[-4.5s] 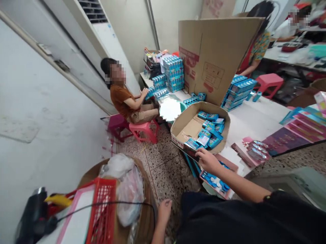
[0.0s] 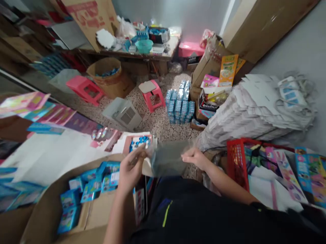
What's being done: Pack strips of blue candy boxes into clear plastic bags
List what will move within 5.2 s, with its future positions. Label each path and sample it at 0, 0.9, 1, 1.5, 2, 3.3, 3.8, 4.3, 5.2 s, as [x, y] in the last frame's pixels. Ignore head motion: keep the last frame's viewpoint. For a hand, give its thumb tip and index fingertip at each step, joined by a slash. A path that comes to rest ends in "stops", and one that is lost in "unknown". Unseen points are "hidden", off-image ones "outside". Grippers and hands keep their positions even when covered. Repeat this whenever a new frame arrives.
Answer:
stack of clear plastic bags: [171, 157] [161, 92] [154, 91] [111, 89] [98, 76] [109, 39] [116, 45] [121, 51] [121, 51]
single clear plastic bag: hidden hidden hidden hidden [96, 82] [92, 63] [95, 51] [91, 36] [86, 38]
left hand: [146, 154]/[147, 147] [149, 84]/[146, 89] [140, 84]/[137, 90] [93, 87]/[95, 92] [81, 75]/[83, 81] [89, 61]/[90, 63] [94, 49]/[95, 53] [90, 34]/[90, 38] [79, 38]/[76, 40]
right hand: [181, 160]/[184, 161] [168, 85]/[168, 87] [160, 83]/[161, 85] [109, 74]/[112, 80] [95, 61]/[97, 66] [107, 33]/[109, 34] unknown

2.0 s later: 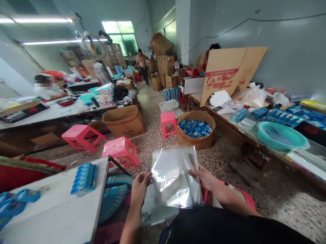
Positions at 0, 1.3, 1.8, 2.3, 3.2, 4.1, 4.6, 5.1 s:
stack of clear plastic bags: [175, 177] [236, 96] [238, 103] [240, 108] stops
single clear plastic bag: [155, 210] [195, 113] [207, 105] [218, 92] [210, 95] [216, 94] [227, 98] [225, 98]
left hand: [151, 173]/[149, 175] [194, 110]/[193, 112] [208, 103]/[205, 106] [218, 92]/[215, 95] [203, 93]/[199, 93] [214, 96]/[215, 96] [225, 99]/[227, 98] [225, 98]/[226, 98]
right hand: [190, 173]/[187, 168] [240, 92]/[243, 93] unknown

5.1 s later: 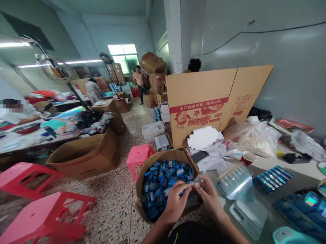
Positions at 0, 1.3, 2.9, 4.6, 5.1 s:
single clear plastic bag: [192, 186] [158, 202] outside [229, 176] [224, 186]
left hand: [189, 188]/[193, 187] [155, 243]/outside [204, 228]/[212, 227] [207, 176]/[207, 175] [212, 181]/[211, 181]
right hand: [196, 185]/[198, 178] [161, 216]/[163, 198] [203, 232]/[197, 222] unknown

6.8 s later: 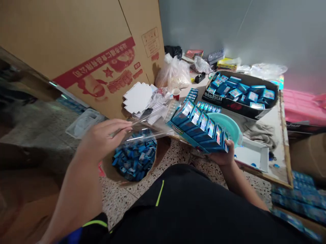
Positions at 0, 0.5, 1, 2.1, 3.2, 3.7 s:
single clear plastic bag: [150, 127] [144, 132] [137, 136] [139, 138] [154, 135] [168, 132]
strip of blue candy boxes: [201, 127] [197, 142] [169, 146] [148, 171] [155, 161] [166, 158]
left hand: [129, 129]/[133, 128] [123, 125]/[129, 123] [126, 135]/[132, 129] [115, 144]/[139, 138] unknown
right hand: [223, 140]/[211, 130] [222, 154]/[208, 144] [187, 167]/[175, 151] [154, 143]/[153, 138] [163, 136]/[158, 122] [177, 134]/[175, 126]

